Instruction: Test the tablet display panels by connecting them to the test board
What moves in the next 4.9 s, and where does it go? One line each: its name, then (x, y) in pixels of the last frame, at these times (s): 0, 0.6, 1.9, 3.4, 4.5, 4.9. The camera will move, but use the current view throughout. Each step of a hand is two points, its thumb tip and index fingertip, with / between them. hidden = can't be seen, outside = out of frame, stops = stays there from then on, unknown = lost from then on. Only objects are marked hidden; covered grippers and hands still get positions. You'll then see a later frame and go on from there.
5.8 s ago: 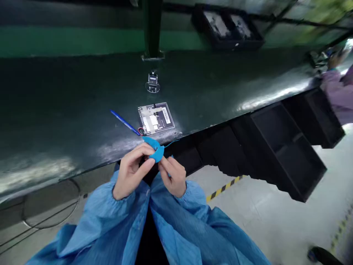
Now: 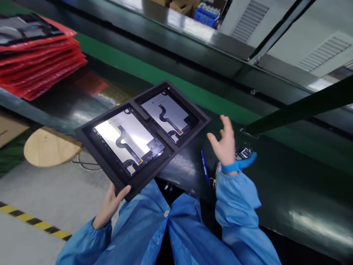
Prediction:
black foam tray: (145, 132) (150, 131) (149, 126) stops
tablet display panel with flex cable: (127, 140) (129, 140) hidden (205, 155) (208, 159) (223, 162)
blue pen: (205, 167) (209, 163) (248, 198) (212, 189) (227, 161) (256, 191)
test circuit board: (230, 191) (230, 191) (242, 187) (241, 183) stops
left hand: (128, 182)/(125, 175) (107, 128)/(100, 124) unknown
right hand: (208, 135)/(219, 118) (209, 166)/(207, 156) (245, 191)/(248, 189) (200, 168)/(203, 179) (214, 156)/(220, 155) (235, 183)/(235, 180)

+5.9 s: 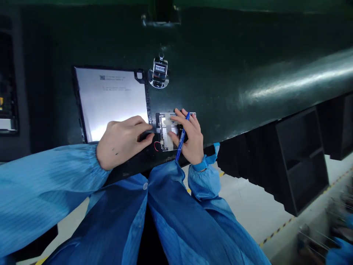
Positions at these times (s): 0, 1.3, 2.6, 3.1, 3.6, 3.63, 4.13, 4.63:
tablet display panel with flex cable: (112, 110) (114, 111) (111, 116) (116, 125) (173, 126) (169, 130) (114, 114) (115, 117)
blue pen: (183, 137) (187, 129) (168, 141) (161, 143) (203, 151) (207, 148) (210, 132) (192, 131)
left hand: (153, 131)/(150, 131) (150, 135)/(149, 124) (125, 139)/(120, 108) (51, 110)/(79, 119) (96, 130)/(122, 133) (90, 119)/(113, 118) (65, 88)/(97, 99) (57, 103)/(51, 93)
right hand: (170, 131)/(169, 118) (172, 122)/(182, 102) (148, 148)/(151, 116) (145, 162)/(144, 126) (174, 137)/(206, 70) (179, 131)/(207, 69) (193, 114)/(194, 101) (186, 118)/(183, 126)

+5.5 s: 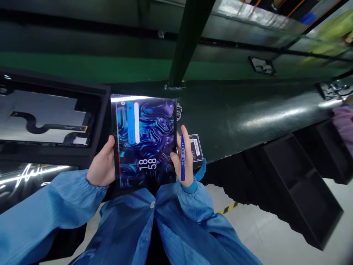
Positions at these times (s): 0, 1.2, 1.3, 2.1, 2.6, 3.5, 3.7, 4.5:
tablet display panel with flex cable: (145, 141) (150, 143) (151, 143) (154, 149) (151, 154) (149, 155) (151, 150) (149, 147)
blue pen: (183, 157) (195, 149) (201, 162) (185, 107) (181, 106) (178, 110) (190, 105) (164, 163)
clear protective film: (145, 141) (148, 131) (142, 141) (132, 152) (127, 121) (126, 123) (124, 124) (148, 147)
left hand: (111, 137)/(130, 135) (115, 139)/(130, 138) (112, 141)/(127, 140) (126, 139)/(139, 141) (120, 141)/(137, 140) (120, 138)/(135, 140) (122, 137)/(138, 136) (121, 139)/(137, 137)
right hand: (169, 152)/(183, 126) (172, 140)/(175, 139) (177, 156)/(178, 157) (152, 95)/(154, 87) (166, 101)/(162, 80) (165, 99)/(155, 96) (181, 92)/(168, 93) (151, 160)/(148, 157)

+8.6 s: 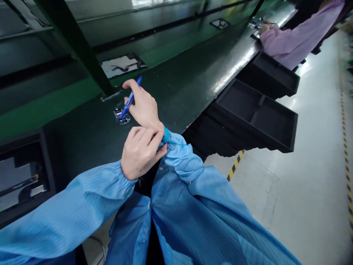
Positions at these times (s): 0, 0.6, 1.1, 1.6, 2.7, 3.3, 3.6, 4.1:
tablet display panel with flex cable: hidden hidden outside (2, 264) (39, 165) (102, 158) (107, 149) (107, 149)
blue pen: (131, 98) (111, 97) (148, 136) (64, 210) (105, 181) (156, 142) (155, 135) (132, 153)
test circuit board: (145, 137) (145, 137) (145, 137) (145, 137) (145, 137) (148, 135) (141, 134) (136, 135)
left hand: (163, 139)/(165, 136) (152, 130)/(150, 127) outside outside outside/(2, 183) (86, 164)/(86, 149) (85, 160)/(69, 144) (99, 164)/(95, 148)
right hand: (124, 97)/(122, 90) (106, 113)/(104, 108) (133, 132)/(133, 132) (54, 214)/(27, 209) (90, 196)/(52, 214) (145, 144)/(141, 129) (145, 131)/(141, 120) (109, 160)/(122, 161)

